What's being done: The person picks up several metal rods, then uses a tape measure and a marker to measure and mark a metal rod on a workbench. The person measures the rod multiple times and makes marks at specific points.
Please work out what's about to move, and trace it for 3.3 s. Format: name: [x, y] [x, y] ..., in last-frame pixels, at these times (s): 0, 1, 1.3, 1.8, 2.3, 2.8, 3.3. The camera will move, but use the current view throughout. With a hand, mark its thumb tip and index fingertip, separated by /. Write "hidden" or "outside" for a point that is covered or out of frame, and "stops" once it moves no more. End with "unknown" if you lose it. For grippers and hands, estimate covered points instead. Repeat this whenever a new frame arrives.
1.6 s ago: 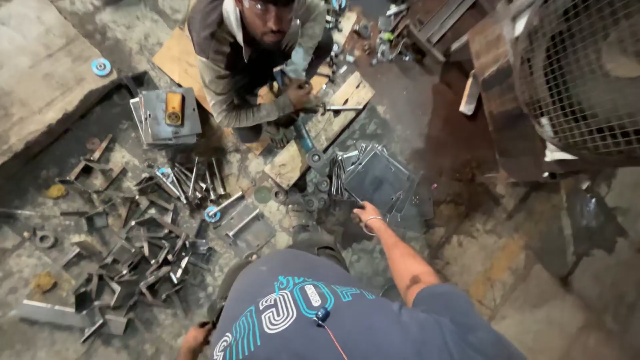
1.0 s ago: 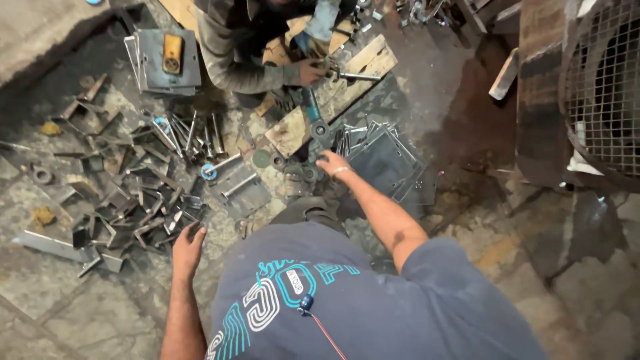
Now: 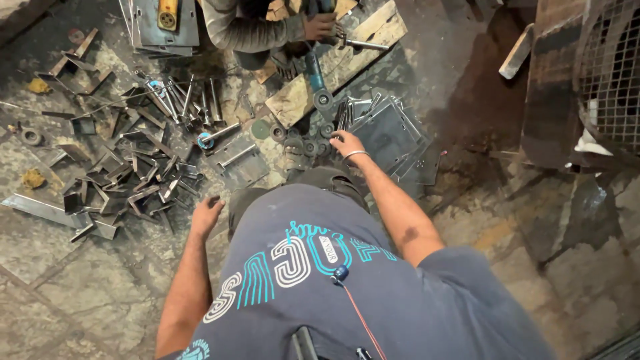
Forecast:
left hand: [223, 201]/[218, 197] [216, 218]/[212, 214] [214, 214]/[209, 211] [216, 202]/[211, 199] [220, 206]/[214, 203] [220, 200]/[214, 197] [220, 207]/[215, 204]
right hand: [330, 142]/[333, 135] [321, 143]/[323, 137] [334, 155]/[335, 149] [334, 149]/[335, 144] [336, 148]/[337, 143] [338, 158]/[339, 154] [333, 153]/[334, 148]

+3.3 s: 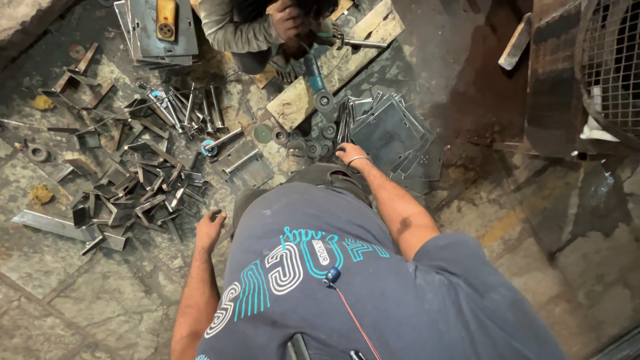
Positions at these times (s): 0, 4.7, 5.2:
bundle of steel rods with brackets: [196, 108] [188, 192] [183, 193]
left hand: [226, 213]/[221, 210] [170, 190]/[180, 182] [165, 191]/[177, 185]

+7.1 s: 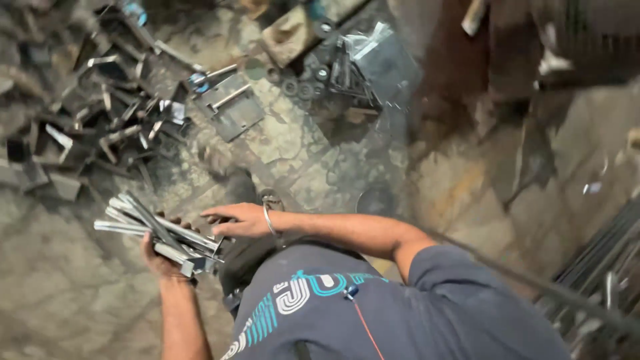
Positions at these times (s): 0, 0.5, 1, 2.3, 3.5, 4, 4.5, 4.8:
bundle of steel rods with brackets: [160, 232] [126, 297] outside hidden hidden hidden hidden hidden
left hand: [147, 234]/[162, 214] [117, 302]/[135, 272] outside unknown
right hand: [218, 236]/[203, 216] [161, 310]/[144, 281] outside outside unknown

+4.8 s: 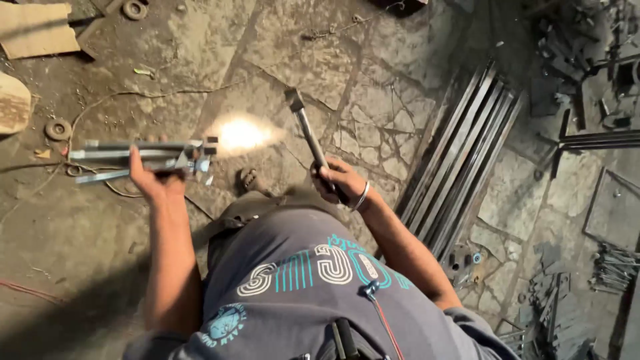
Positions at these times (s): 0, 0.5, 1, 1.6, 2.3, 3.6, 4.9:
bundle of steel rods with brackets: [142, 160] outside outside outside outside outside outside
steel rod with U-shaped bracket: [312, 142] outside outside outside outside outside outside
left hand: [131, 148]/[145, 140] outside outside outside outside outside outside
right hand: [323, 168]/[317, 173] outside outside outside outside outside outside

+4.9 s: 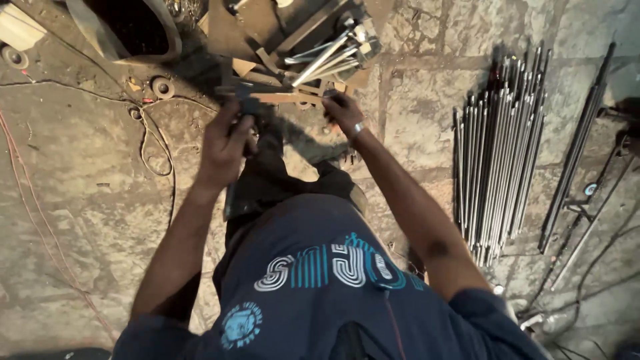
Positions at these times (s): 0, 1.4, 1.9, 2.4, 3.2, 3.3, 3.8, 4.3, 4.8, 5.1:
steel rod with U-shaped bracket: [238, 120] [199, 133] [250, 155] [367, 204] [345, 322] [378, 329] [381, 325] outside outside outside
tape measure: [284, 3] [315, 84] [321, 181] [354, 257] [310, 327] [301, 328] [290, 333] outside outside outside
left hand: [250, 120]/[254, 111] [230, 118]/[233, 91] [281, 152]/[284, 127] [378, 227]/[399, 206] [357, 340]/[355, 328] [392, 341]/[388, 332] [407, 341]/[403, 330] outside outside outside
right hand: [324, 98]/[322, 102] [306, 88]/[318, 78] [322, 187]/[328, 176] [359, 258]/[362, 243] [302, 316]/[316, 313] [293, 319]/[303, 314] [290, 325]/[287, 321] outside outside outside

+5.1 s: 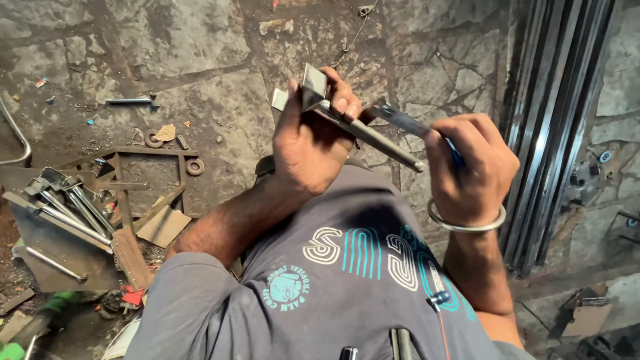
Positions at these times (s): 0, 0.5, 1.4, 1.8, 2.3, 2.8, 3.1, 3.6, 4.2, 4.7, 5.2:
steel rod with U-shaped bracket: [360, 130] [345, 140] [316, 158] [319, 149] [317, 118] [309, 124] [313, 128] [314, 140] [356, 133] [444, 147] [420, 185]
tape measure: [453, 155] [407, 134] [363, 151] [364, 144] [410, 141] [400, 146] [396, 154] [392, 159] [428, 166] [488, 178] [486, 155]
left hand: [291, 87]/[331, 87] [317, 106]/[315, 54] [308, 156]/[287, 93] [302, 141]/[289, 81] [277, 46]/[297, 27] [292, 57]/[321, 44] [298, 61]/[328, 50] [298, 73]/[328, 82] [354, 91]/[380, 87] [467, 116]/[462, 79] [440, 159]/[435, 144]
right hand: [435, 133]/[438, 134] [388, 108]/[392, 111] [346, 134]/[351, 133] [350, 129]/[356, 127] [395, 119]/[397, 120] [386, 130]/[389, 129] [384, 138]/[387, 137] [378, 147]/[383, 146] [418, 155]/[422, 153] [479, 169]/[479, 169] [475, 149]/[478, 148]

